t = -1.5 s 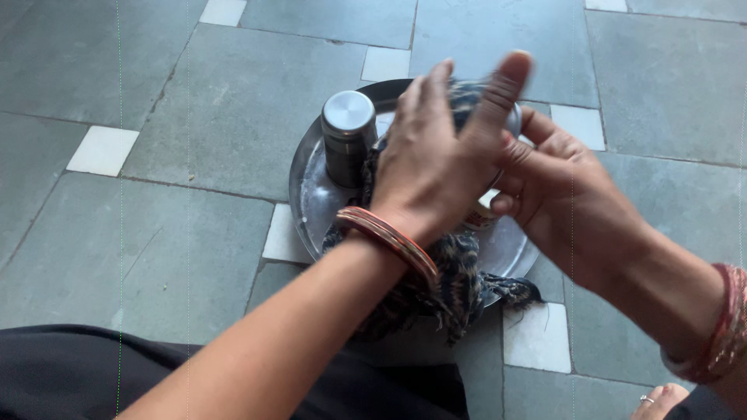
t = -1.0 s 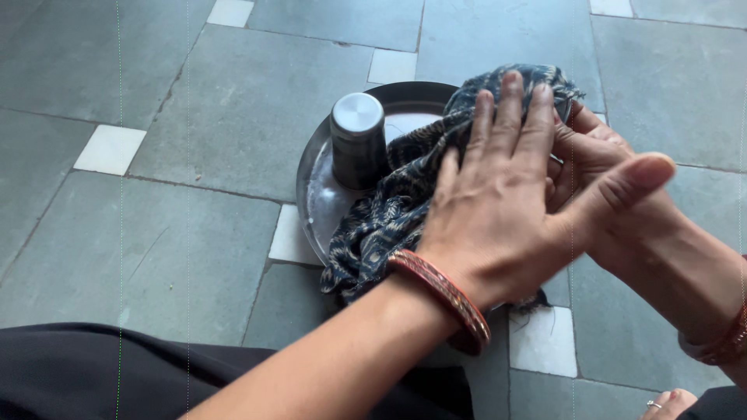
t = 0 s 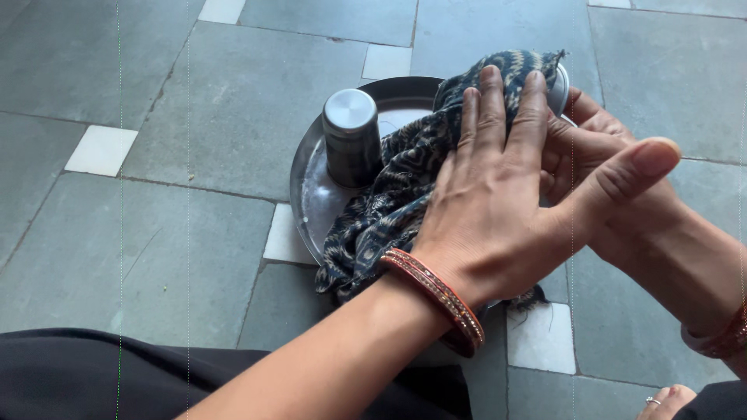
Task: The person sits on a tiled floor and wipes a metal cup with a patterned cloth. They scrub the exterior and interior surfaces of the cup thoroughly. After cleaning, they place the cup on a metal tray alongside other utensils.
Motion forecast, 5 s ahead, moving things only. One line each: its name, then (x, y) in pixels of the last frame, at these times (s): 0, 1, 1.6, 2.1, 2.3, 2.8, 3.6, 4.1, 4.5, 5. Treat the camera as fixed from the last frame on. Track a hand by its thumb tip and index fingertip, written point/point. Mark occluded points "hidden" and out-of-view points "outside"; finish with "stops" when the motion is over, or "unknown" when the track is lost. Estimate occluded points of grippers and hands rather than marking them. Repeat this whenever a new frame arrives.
small steel bowl: (539, 117) (517, 108) (465, 142) (524, 95) (537, 95) (460, 145) (501, 105) (481, 121) (470, 148) (456, 181)
dark patterned cloth: (411, 181) (397, 192) (426, 267) (405, 186) (409, 183) (422, 268) (439, 263) (440, 262) (402, 190) (421, 278)
left hand: (641, 182)/(517, 71) (588, 141)/(483, 55) (434, 39)/(408, 48) (570, 122)/(463, 61) (627, 153)/(492, 71) (431, 47)/(402, 59) (540, 99)/(460, 40) (542, 109)/(482, 65) (639, 219)/(536, 78) (487, 68)/(421, 59)
right hand: (548, 111)/(515, 95) (532, 122)/(502, 103) (477, 177)/(462, 143) (536, 111)/(509, 87) (544, 109)/(521, 83) (464, 185)/(452, 145) (502, 151)/(488, 115) (473, 166)/(472, 134) (503, 150)/(497, 122) (450, 212)/(445, 171)

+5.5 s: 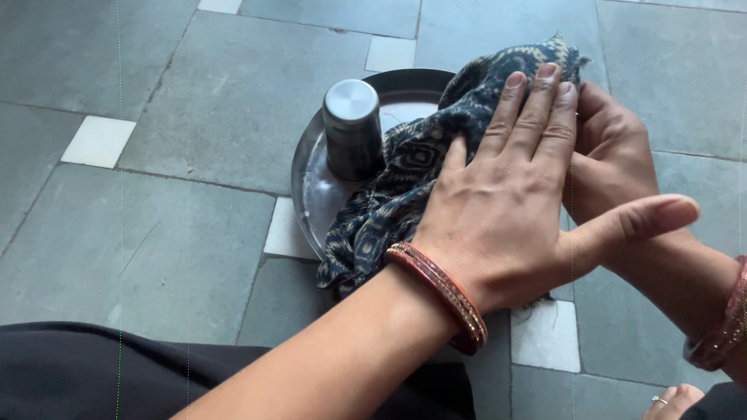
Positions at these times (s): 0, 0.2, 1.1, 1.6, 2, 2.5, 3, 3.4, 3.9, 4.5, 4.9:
small steel bowl: hidden hidden hidden (457, 161) (524, 77) (496, 104) (533, 68) (528, 70) (523, 100) (463, 184) (502, 135)
dark patterned cloth: (409, 175) (394, 188) (407, 172) (415, 267) (388, 176) (442, 267) (397, 172) (418, 160) (451, 261) (425, 254) (441, 234)
left hand: (648, 236)/(559, 78) (636, 198)/(536, 58) (646, 245)/(563, 81) (505, 65)/(444, 36) (634, 203)/(524, 50) (572, 124)/(472, 25) (659, 183)/(535, 51) (612, 178)/(566, 31) (507, 135)/outside (541, 84)/(502, 23) (498, 90)/outside
right hand: (527, 125)/(525, 85) (509, 148)/(511, 99) (533, 117)/(542, 75) (449, 197)/(447, 153) (502, 143)/(512, 99) (473, 168)/(473, 117) (507, 128)/(513, 89) (536, 115)/(528, 92) (521, 128)/(505, 103) (480, 160)/(458, 151) (512, 135)/(489, 127)

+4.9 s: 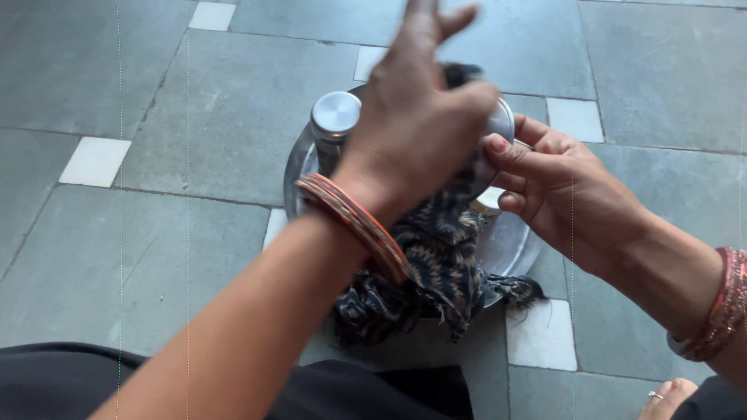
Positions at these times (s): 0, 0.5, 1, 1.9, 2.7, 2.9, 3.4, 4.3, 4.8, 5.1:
small steel bowl: (486, 140) (474, 141) hidden hidden hidden hidden hidden (486, 97) (456, 144) (459, 148)
dark patterned cloth: (430, 239) (427, 250) (463, 223) (386, 172) (439, 248) (438, 243) (374, 212) (390, 207) (427, 228) (375, 195)
left hand: (476, 98)/outside (401, 182)/(409, 126) (518, 21)/(514, 30) (597, 168)/(500, 94) (470, 95)/(434, 76) (469, 81)/(425, 44) (531, 105)/(452, 44) (595, 147)/(525, 69) (422, 33)/(388, 30) (577, 126)/(496, 49)
right hand: (495, 139)/(474, 133) (498, 138)/(484, 127) (493, 144)/(486, 120) (520, 131)/(485, 153) (468, 169)/(449, 146) (474, 160)/(455, 127) (497, 131)/(469, 115) (522, 118)/(492, 116) (455, 172)/(436, 141) (500, 148)/(476, 146)

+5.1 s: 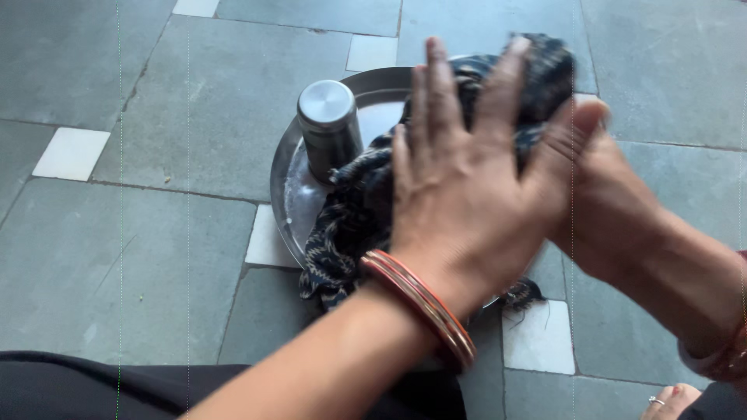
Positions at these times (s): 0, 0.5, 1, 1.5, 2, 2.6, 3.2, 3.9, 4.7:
small steel bowl: (468, 142) (473, 148) (476, 140) (478, 133) (481, 126) hidden hidden (449, 139) (478, 147)
dark patterned cloth: (376, 192) (438, 251) (370, 191) (373, 194) (429, 252) (383, 204) (383, 204) (418, 255) (434, 248)
left hand: (599, 119)/(508, 36) (492, 59)/(423, 21) (579, 130)/(470, 46) (585, 139)/(485, 35) (478, 63)/(402, 44) (554, 110)/(448, 40) (545, 116)/(442, 50) (416, 36)/(420, 44) (475, 78)/(420, 53)
right hand: (508, 143)/(482, 140) (466, 167)/(444, 137) (505, 137)/(476, 119) (515, 150)/(504, 121) (477, 145)/(459, 115) (512, 130)/(484, 104) (498, 134)/(481, 123) (453, 175)/(439, 133) (469, 171)/(459, 131)

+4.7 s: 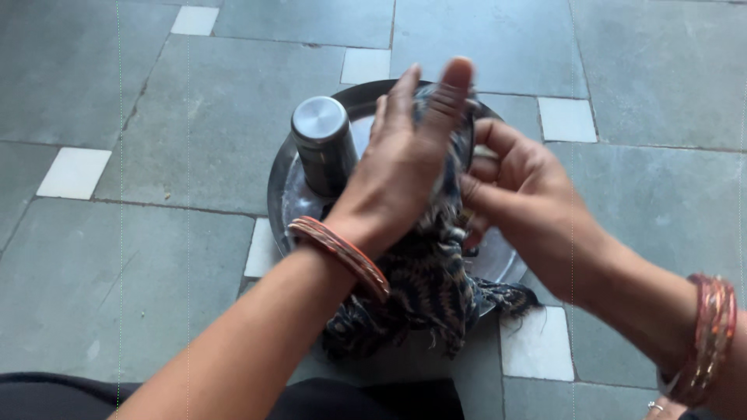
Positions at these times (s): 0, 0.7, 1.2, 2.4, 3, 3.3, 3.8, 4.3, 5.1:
small steel bowl: (460, 157) (459, 152) (459, 149) hidden hidden hidden hidden (461, 154) (484, 145)
dark patterned cloth: (420, 257) (368, 212) (408, 270) (366, 209) (372, 208) (358, 213) (356, 216) (417, 257) (427, 249)
left hand: (446, 95)/(404, 69) (557, 170)/(449, 85) (436, 88)/(390, 69) (520, 137)/(445, 64) (567, 162)/(472, 81) (505, 123)/(444, 53) (513, 132)/(428, 67) (461, 95)/(419, 57) (490, 117)/(479, 105)
right hand: (451, 181)/(442, 142) (487, 177)/(470, 136) (453, 181)/(442, 141) (487, 152)/(471, 140) (489, 154)/(476, 136) (465, 170)/(455, 137) (454, 171)/(450, 119) (478, 170)/(464, 145) (515, 93)/(460, 126)

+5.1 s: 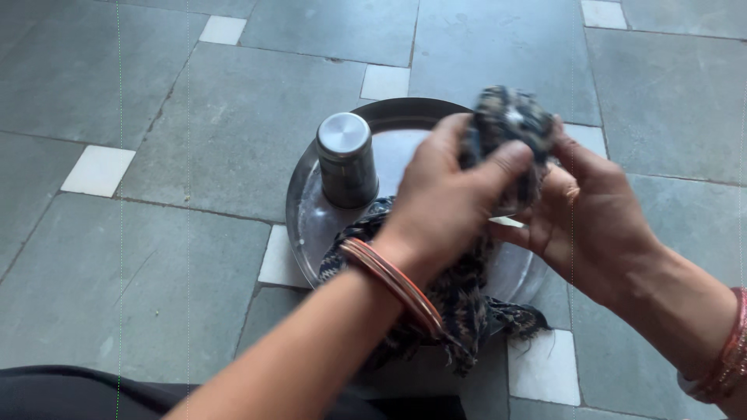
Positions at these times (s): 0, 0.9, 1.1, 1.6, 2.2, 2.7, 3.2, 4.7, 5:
small steel bowl: (516, 169) (530, 157) (530, 157) (536, 155) (531, 176) (531, 149) hidden hidden (444, 186)
dark patterned cloth: (453, 268) (394, 229) (398, 233) (405, 229) (459, 282) (396, 240) (450, 293) (446, 297) (413, 292)
left hand: (527, 143)/(513, 129) (517, 242)/(513, 230) (548, 243)/(540, 224) (545, 264)/(531, 165) (540, 108)/(533, 154) (531, 152)/(497, 156) (509, 126)/(483, 101) (506, 117)/(468, 99) (424, 65)/(466, 155)
right hand: (551, 120)/(491, 148) (592, 115)/(512, 149) (600, 124)/(543, 135) (589, 120)/(504, 146) (572, 127)/(512, 154) (553, 152)/(526, 150) (518, 190)/(495, 161) (474, 231)/(461, 197) (466, 259)/(448, 212)

